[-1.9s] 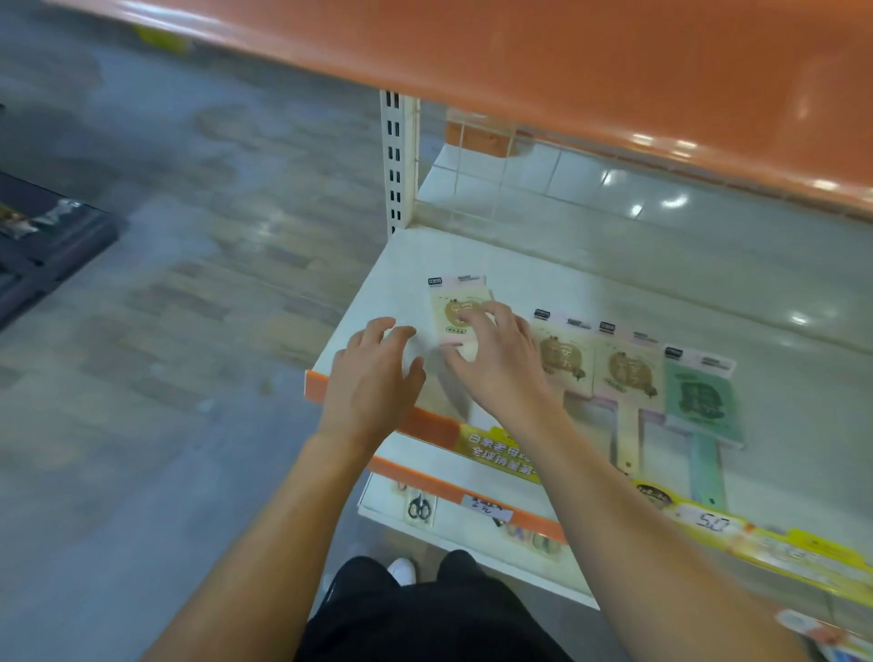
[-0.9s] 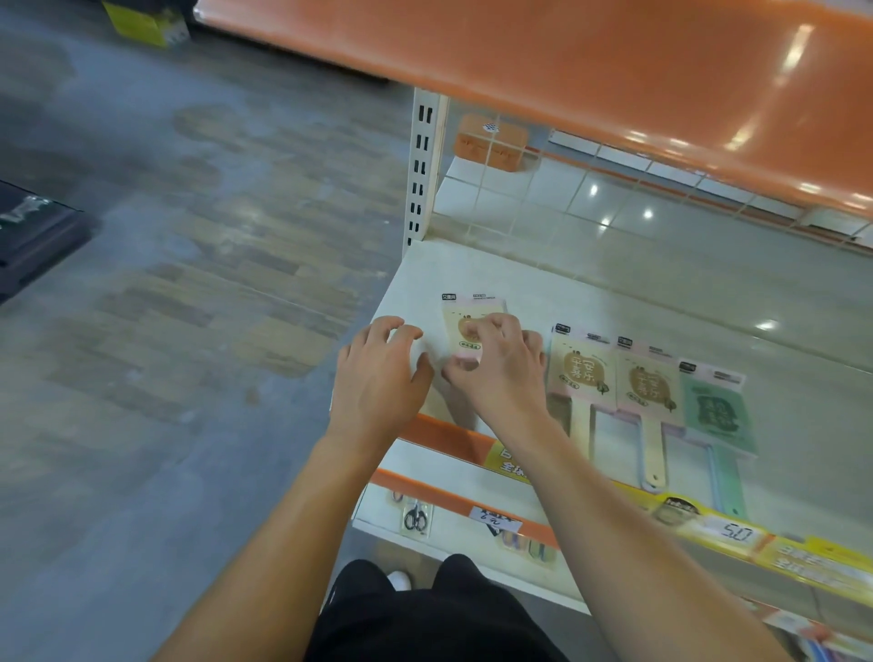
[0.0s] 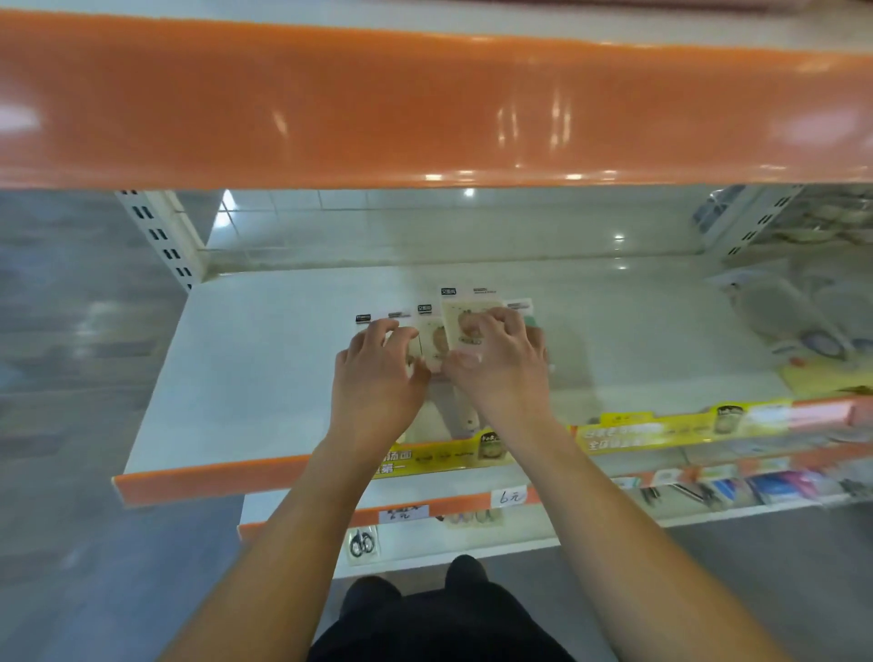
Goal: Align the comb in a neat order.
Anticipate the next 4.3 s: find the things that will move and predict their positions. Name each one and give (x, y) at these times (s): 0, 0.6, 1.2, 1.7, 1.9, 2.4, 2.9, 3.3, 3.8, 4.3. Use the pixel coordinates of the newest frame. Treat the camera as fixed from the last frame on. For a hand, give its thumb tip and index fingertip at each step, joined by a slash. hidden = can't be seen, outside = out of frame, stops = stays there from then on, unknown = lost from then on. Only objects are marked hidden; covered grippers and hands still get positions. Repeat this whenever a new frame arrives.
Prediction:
cream square hand mirror with pink card: (473, 337) (456, 338) (453, 345) stops
left hand: (416, 359)/(409, 336) (410, 371)/(398, 348) (419, 371)/(418, 331) (422, 376)/(423, 350) (420, 376)/(424, 350) (415, 377)/(418, 343) (414, 372)/(414, 342) (423, 374)/(416, 347) (428, 371)/(421, 351) (422, 368)/(419, 338)
right hand: (456, 355)/(465, 326) (437, 350)/(447, 323) (485, 363)/(474, 330) (483, 367)/(480, 348) (488, 365)/(481, 345) (491, 373)/(498, 342) (503, 373)/(498, 340) (481, 365)/(487, 335) (484, 363)/(492, 336) (497, 362)/(499, 334)

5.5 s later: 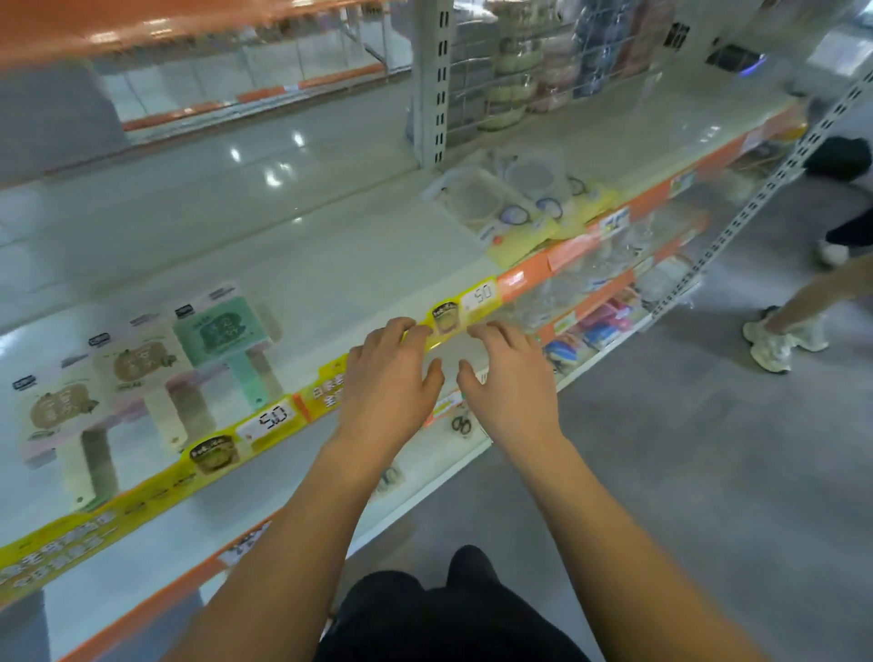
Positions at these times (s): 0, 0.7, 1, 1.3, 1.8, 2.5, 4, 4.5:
bagged yellow round hand mirror: (488, 213) (488, 213) (488, 213) (488, 213) (490, 212) (488, 215) (325, 293) (327, 296)
left hand: (434, 360)/(424, 332) (474, 299)/(466, 277) (462, 276)/(454, 254) (451, 259)/(440, 239) (454, 233)/(439, 217) (462, 237)/(442, 229) (269, 312)/(250, 294) (286, 315)/(267, 300)
right hand: (462, 365)/(472, 332) (507, 305)/(512, 278) (492, 268)/(501, 242) (483, 238)/(491, 216) (483, 234)/(485, 199) (488, 236)/(486, 222) (308, 311)/(315, 284) (309, 309)/(311, 282)

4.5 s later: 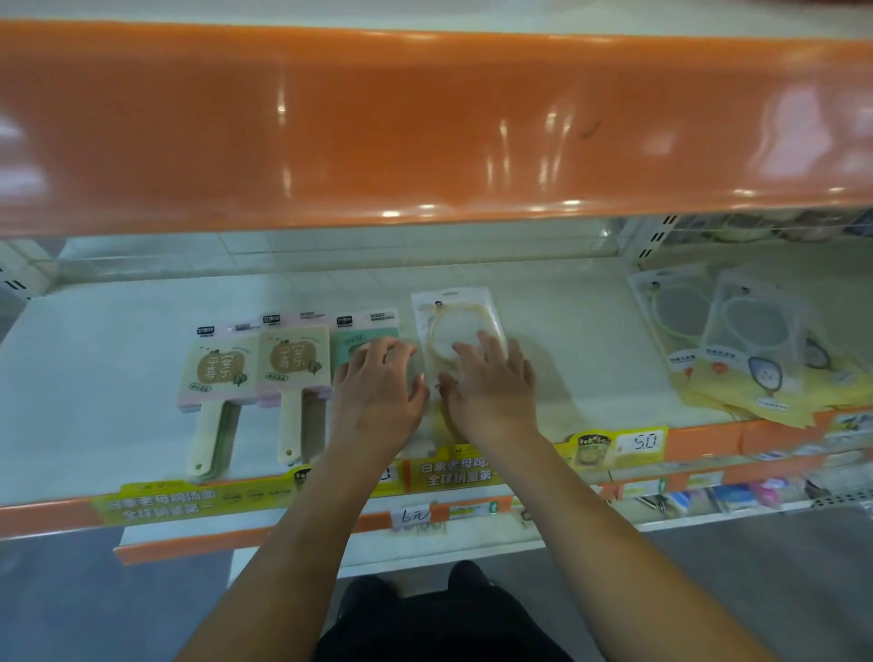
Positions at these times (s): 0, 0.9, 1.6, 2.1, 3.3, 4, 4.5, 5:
bagged pale blue round hand mirror: (757, 347) (757, 347) (757, 347) (757, 347) (751, 345) (753, 345) (758, 345) (714, 341)
left hand: (421, 374)/(410, 348) (420, 376)/(413, 348) (465, 375)/(460, 342) (609, 375)/(602, 344) (722, 367)/(702, 341) (706, 367)/(690, 337) (705, 365)/(689, 334) (662, 377)/(646, 345)
right hand: (443, 372)/(455, 342) (448, 393)/(450, 363) (490, 381)/(507, 348) (637, 372)/(652, 350) (723, 362)/(740, 335) (730, 358)/(746, 332) (767, 356)/(758, 339) (722, 360)/(715, 334)

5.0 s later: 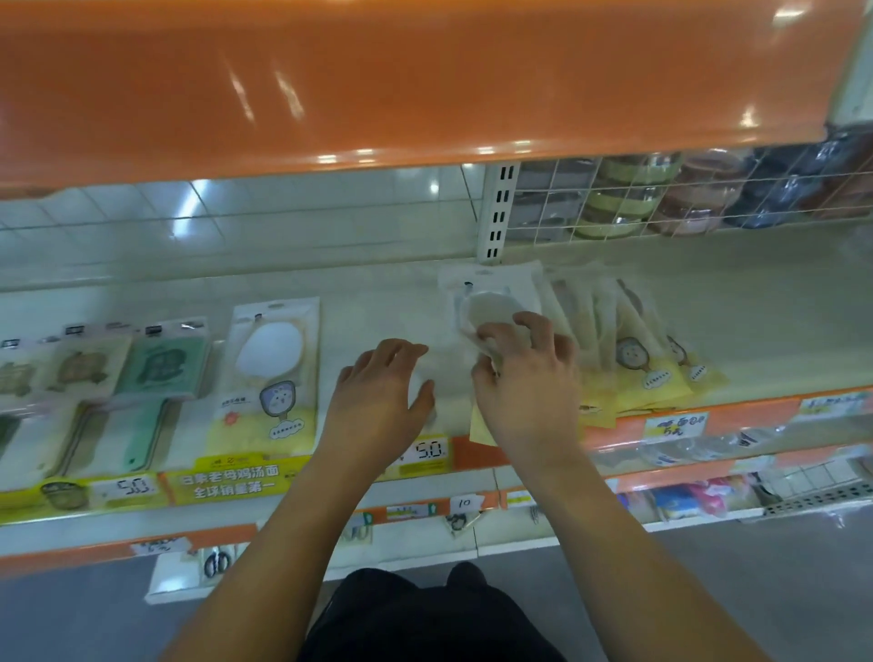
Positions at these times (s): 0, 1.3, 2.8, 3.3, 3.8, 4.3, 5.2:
bagged pale blue round hand mirror: (499, 344) (351, 368) stops
left hand: (426, 384)/(421, 351) (266, 389)/(269, 357) (271, 400)/(278, 376) (347, 379)/(353, 338) (458, 372)/(460, 333) (470, 360)/(466, 325) (473, 358)/(466, 327)
right hand: (489, 364)/(485, 337) (322, 372)/(342, 348) (315, 386)/(327, 354) (386, 372)/(405, 338) (483, 375)/(510, 345) (492, 355)/(513, 318) (512, 356)/(516, 333)

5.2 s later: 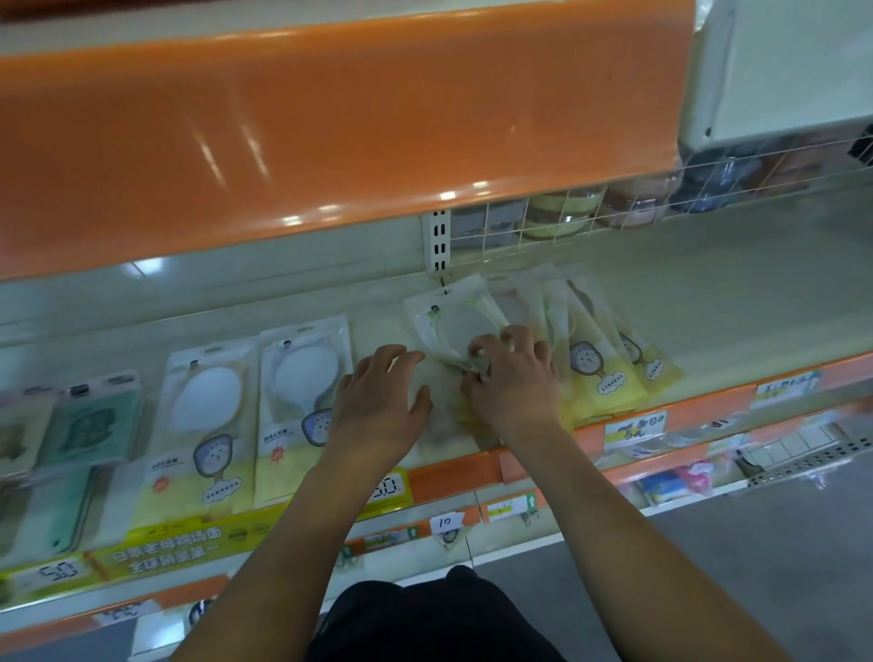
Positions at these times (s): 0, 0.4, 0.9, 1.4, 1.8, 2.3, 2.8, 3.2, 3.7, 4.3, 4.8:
bagged green round hand mirror: (477, 352) (401, 361) (274, 389) (183, 419) (175, 430) (195, 428) stops
left hand: (425, 383)/(418, 350) (350, 413)/(344, 380) (189, 454)/(199, 420) (90, 468)/(104, 423) (83, 469)/(97, 426) (91, 460)/(100, 421) (87, 458)/(96, 420) (82, 455)/(92, 415) (99, 457)/(115, 413) (288, 422)/(293, 379) (419, 393)/(411, 355)
right hand: (469, 375)/(472, 349) (400, 377)/(400, 352) (263, 409)/(269, 384) (156, 443)/(169, 414) (140, 447)/(162, 419) (136, 459)/(184, 419) (127, 461)/(172, 413) (125, 461)/(175, 408) (143, 461)/(184, 412) (312, 414)/(344, 371) (456, 370)/(474, 331)

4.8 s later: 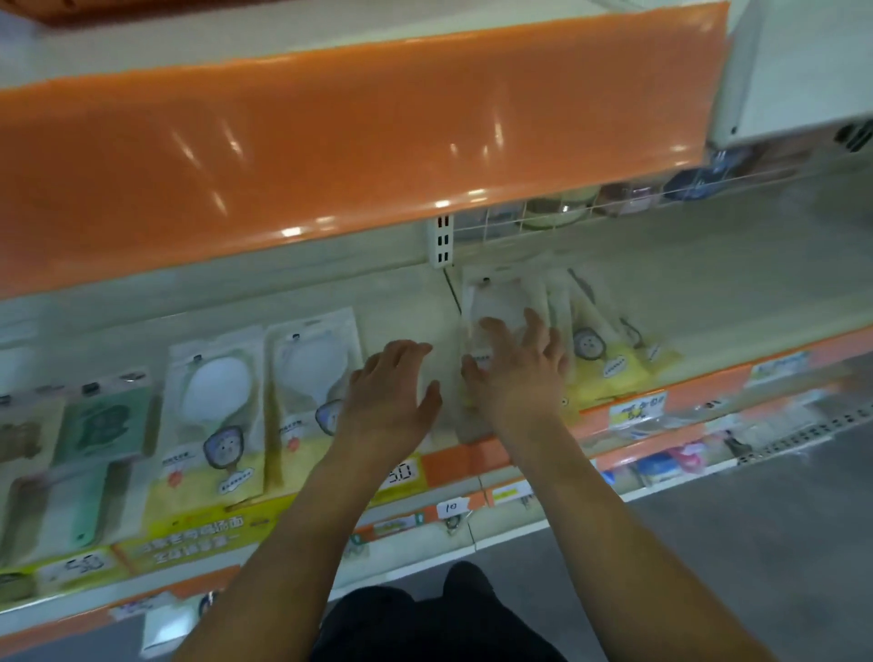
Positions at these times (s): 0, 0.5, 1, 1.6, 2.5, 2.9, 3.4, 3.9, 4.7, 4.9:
bagged pink cat-ear hand mirror: (510, 338) (513, 332) (516, 339) (488, 343) (321, 383) (300, 393) (310, 391) (305, 397) (298, 403) (285, 401)
left hand: (436, 379)/(427, 343) (443, 369)/(435, 336) (439, 381)/(432, 354) (420, 394)/(411, 367) (238, 448)/(238, 422) (213, 440)/(215, 409) (227, 442)/(227, 403) (237, 445)/(236, 421) (232, 452)/(234, 424) (226, 441)/(226, 406)
right hand: (470, 356)/(486, 319) (460, 362)/(483, 323) (493, 366)/(494, 339) (474, 367)/(470, 335) (300, 408)/(299, 372) (277, 411)/(282, 377) (275, 426)/(293, 383) (277, 433)/(290, 385) (268, 430)/(286, 382) (265, 437)/(285, 396)

